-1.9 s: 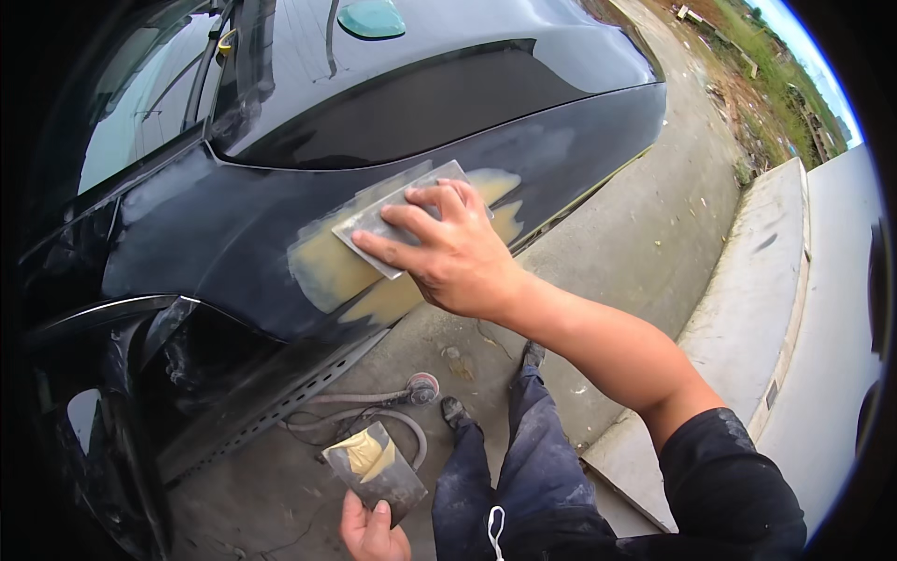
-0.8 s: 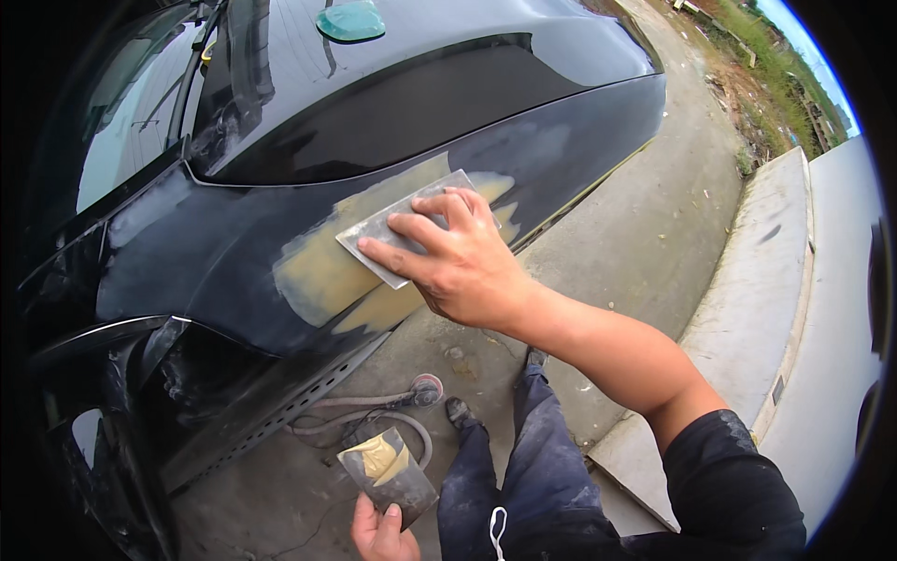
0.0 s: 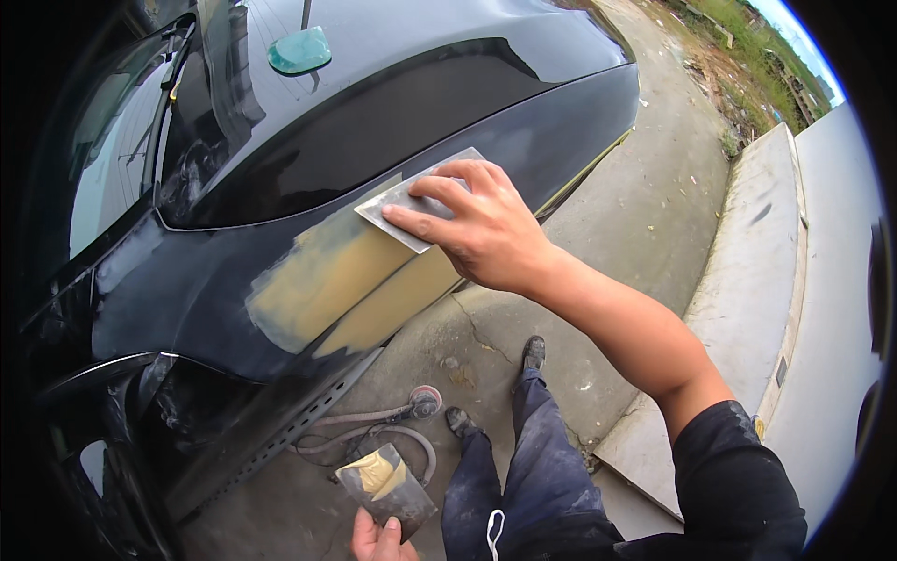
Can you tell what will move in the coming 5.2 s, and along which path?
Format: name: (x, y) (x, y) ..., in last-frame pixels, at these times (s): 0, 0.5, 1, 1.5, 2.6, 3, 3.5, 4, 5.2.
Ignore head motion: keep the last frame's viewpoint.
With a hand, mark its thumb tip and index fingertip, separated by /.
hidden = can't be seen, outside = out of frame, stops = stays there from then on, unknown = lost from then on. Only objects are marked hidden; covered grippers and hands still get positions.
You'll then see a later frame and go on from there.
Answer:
wide metal filler spreader: (423, 199) (412, 259) (470, 200) (434, 207) (463, 166) (469, 232) (497, 154) (489, 192) (554, 178)
metal plate with yellow putty: (387, 491) (393, 483) (402, 482) (406, 474) (418, 468) (422, 467) (435, 459) (437, 461) (470, 361)
left hand: (396, 524)/(383, 490) (400, 515)/(390, 484) (410, 513)/(398, 479) (413, 504)/(402, 469) (426, 499)/(414, 466) (427, 499)/(416, 468) (441, 492)/(432, 461) (443, 492)/(432, 462) (469, 386)/(457, 351)
right hand: (438, 228)/(391, 212) (426, 295)/(379, 285) (479, 228)/(446, 207) (443, 241)/(404, 226) (472, 198)/(437, 179) (478, 262)/(442, 256) (504, 186)/(472, 163) (494, 225)/(466, 209) (570, 197)/(555, 170)

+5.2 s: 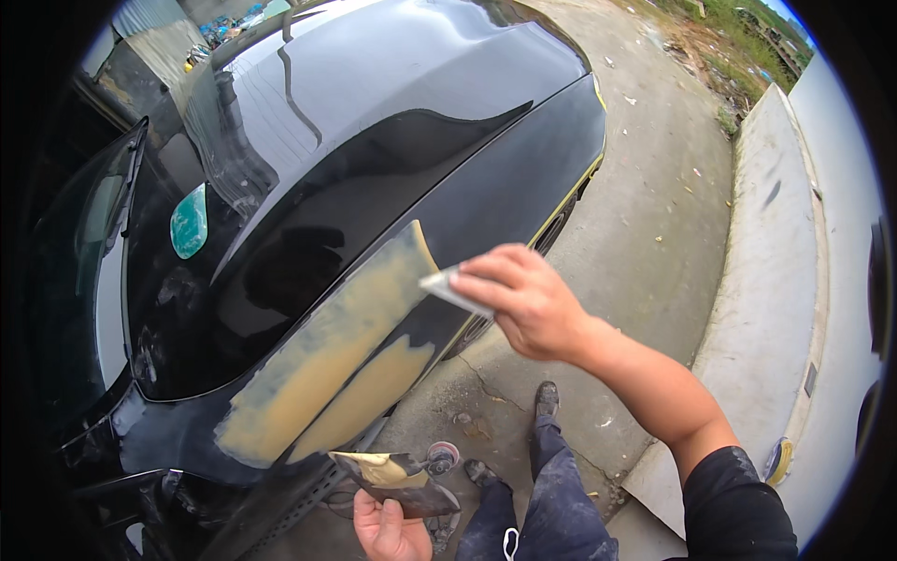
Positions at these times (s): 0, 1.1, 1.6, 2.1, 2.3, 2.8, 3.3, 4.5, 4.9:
wide metal filler spreader: (462, 289) (473, 425) (452, 225) (480, 223) (481, 258) (440, 386) (425, 529) (402, 427) (393, 427)
metal plate with yellow putty: (394, 482) (445, 477) (400, 509) (407, 511) (420, 505) (410, 516) (364, 539) (282, 488) (279, 480)
left hand: (393, 504)/(381, 475) (434, 501)/(424, 475) (398, 527)/(388, 503) (406, 531)/(398, 509) (413, 525)/(406, 505) (400, 536)/(389, 517) (359, 558)/(348, 538) (288, 498)/(269, 488) (286, 490)/(275, 483)
right hand: (491, 302)/(458, 284) (489, 431)/(446, 419) (464, 258)/(422, 241) (493, 245)/(456, 230) (488, 285)/(464, 278) (466, 393)/(446, 368) (432, 521)/(416, 514) (407, 429)/(404, 424) (396, 427)/(385, 421)

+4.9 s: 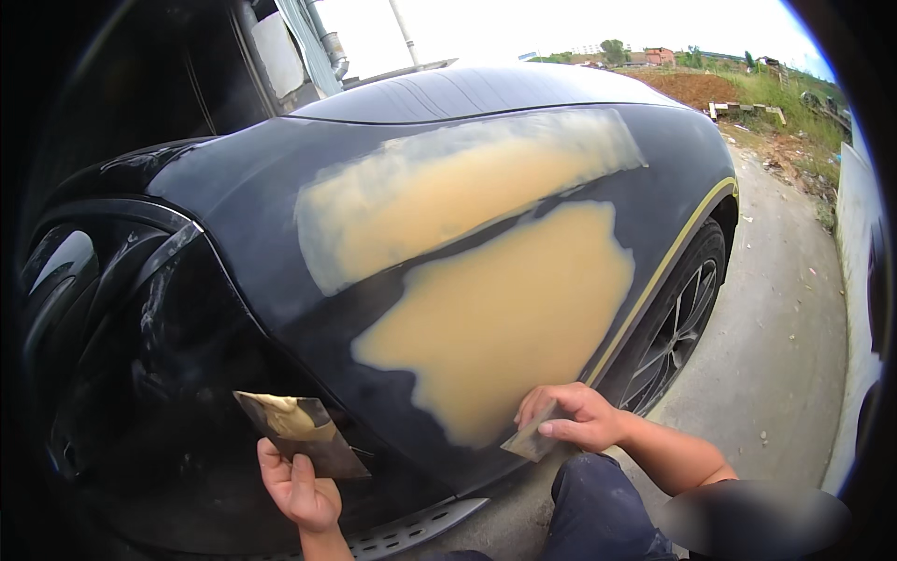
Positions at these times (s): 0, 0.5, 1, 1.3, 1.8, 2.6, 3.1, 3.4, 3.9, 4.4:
wide metal filler spreader: (535, 432) (530, 431) (546, 458) (500, 500) (482, 449) (380, 331) (419, 381) (450, 408) (476, 431) (493, 450)
metal plate with yellow putty: (303, 435) (331, 449) (441, 498) (450, 491) (395, 510) (422, 511) (425, 516) (420, 521) (417, 529) (418, 534)
left hand: (300, 457)/(293, 436) (323, 475)/(317, 450) (441, 539)/(427, 508) (457, 542)/(442, 512) (408, 550)/(388, 523) (420, 543)/(416, 523) (422, 545)/(421, 529) (420, 548)/(416, 531) (416, 554)/(415, 540) (415, 558)/(414, 543)
right hand: (542, 431)/(526, 422) (535, 429)/(516, 415) (557, 446)/(541, 421) (526, 526)/(493, 522) (516, 468)/(474, 454) (410, 368)/(334, 351) (450, 421)/(388, 411) (460, 452)/(420, 436) (476, 463)/(440, 456) (490, 479)/(460, 473)

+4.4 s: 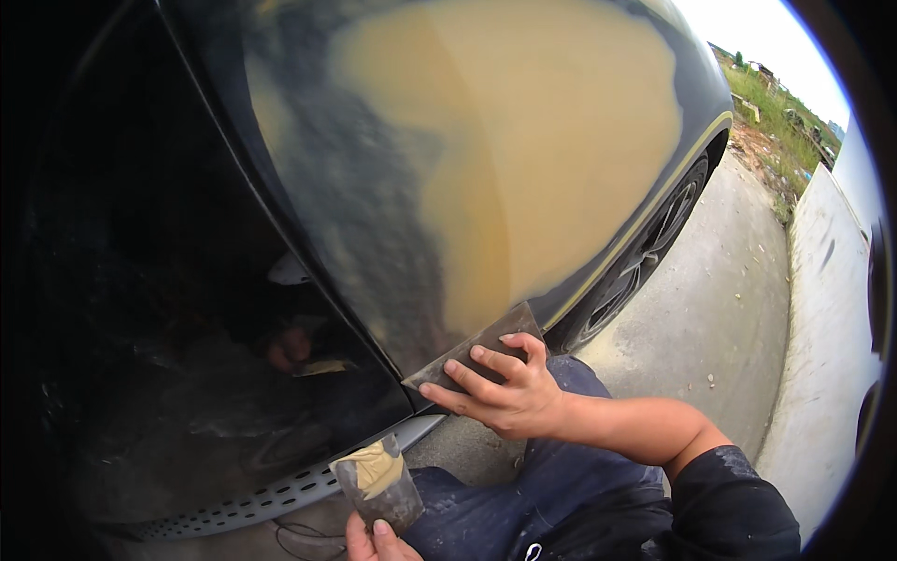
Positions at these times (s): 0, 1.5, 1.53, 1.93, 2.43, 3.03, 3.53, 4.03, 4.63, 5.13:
wide metal filler spreader: (476, 353) (374, 55) (376, 64) (430, 184) (475, 305) (478, 355) (551, 336) outside (419, 126) (474, 308)
metal plate with yellow putty: (377, 485) (388, 475) (389, 473) (389, 471) (390, 481) (390, 498) (403, 502) (419, 487) (414, 472) (410, 481)
left hand: (381, 522)/(372, 498) (384, 512)/(385, 489) (384, 511)/(385, 488) (384, 509)/(386, 488) (385, 516)/(384, 496) (388, 533)/(381, 507) (394, 540)/(392, 514) (411, 527)/(413, 503) (404, 507)/(409, 488) (404, 514)/(402, 492)
right hand: (471, 396)/(431, 390) (417, 147)/(260, 85) (426, 160)/(265, 100) (453, 292)/(340, 257) (471, 377)/(410, 358) (476, 400)/(434, 393) (559, 394)/(523, 362) (428, 91)/outside (436, 235)/(337, 158) (470, 374)/(414, 347)

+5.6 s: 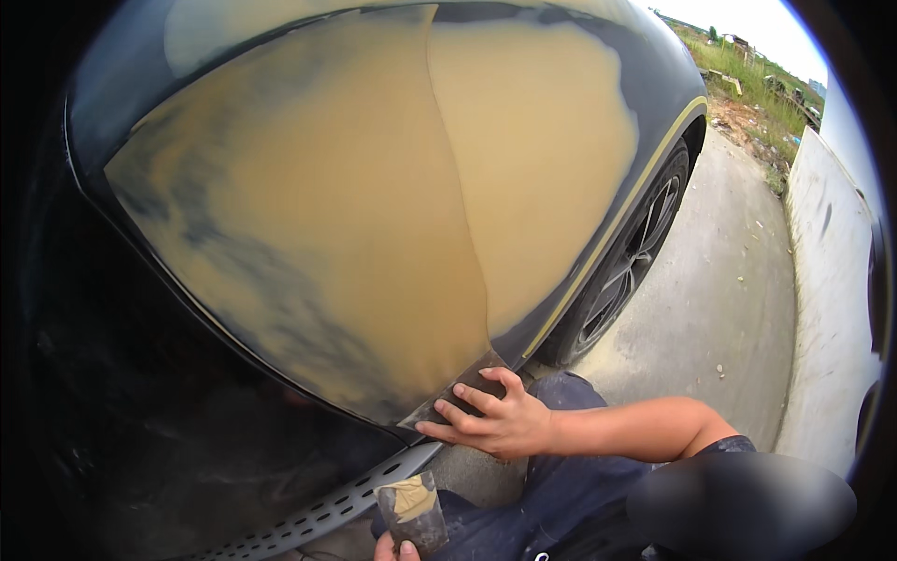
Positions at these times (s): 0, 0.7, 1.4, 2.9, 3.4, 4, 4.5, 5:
wide metal filler spreader: (458, 396) (528, 463) (545, 220) (444, 226) (489, 346) (514, 353) (518, 60) (483, 58)
metal plate with yellow putty: (412, 513) (429, 482) (357, 478) (389, 466) (387, 493) (398, 494) (416, 494) (414, 483)
left hand: (405, 544)/(404, 525) (436, 535)/(417, 497) (388, 532)/(341, 490) (403, 515)/(381, 476) (401, 536)/(378, 502) (408, 538)/(389, 508) (426, 540)/(404, 502) (422, 527)/(405, 496)
right hand: (464, 429)/(425, 423) (554, 465)/(530, 454) (571, 291)/(550, 212) (470, 308)/(396, 269) (498, 389)/(453, 382) (525, 395)/(487, 378) (537, 134)/(483, 49) (502, 122)/(442, 64)

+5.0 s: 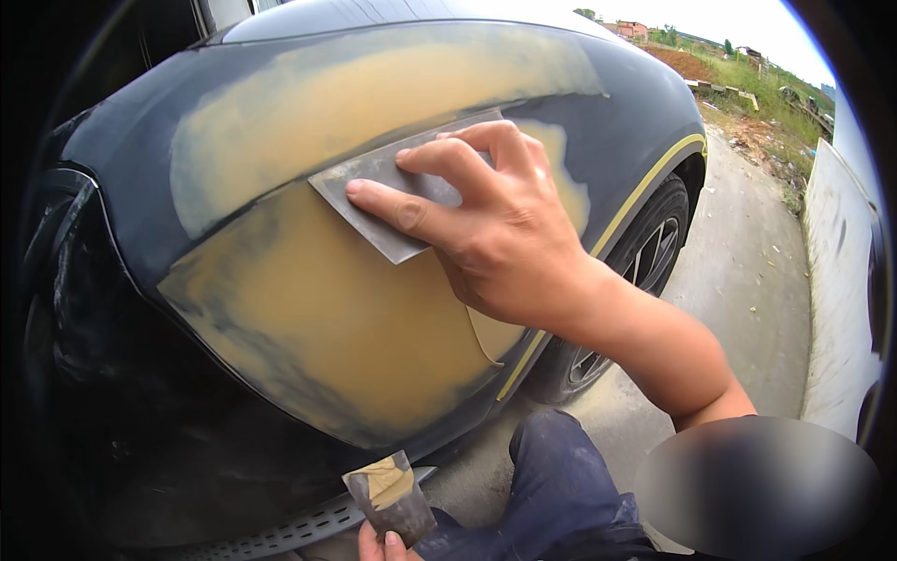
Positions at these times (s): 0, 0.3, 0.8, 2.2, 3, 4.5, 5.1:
wide metal filler spreader: (413, 182) (415, 293) (473, 387) (480, 148) (486, 321) (514, 142) (511, 251)
metal plate with yellow putty: (390, 499) (396, 497) (402, 504) (415, 497) (439, 486) (445, 496) (452, 483)
left hand: (391, 535)/(382, 509) (384, 531)/(380, 507) (401, 535)/(396, 512) (412, 537)/(408, 512) (433, 519)/(434, 501) (439, 537)/(443, 514) (443, 518)/(444, 499)
right hand: (436, 233)/(375, 201) (437, 352)/(381, 320) (481, 425)/(442, 411) (496, 193)/(440, 158) (490, 383)/(450, 356) (532, 186)/(482, 148) (529, 308)/(481, 283)

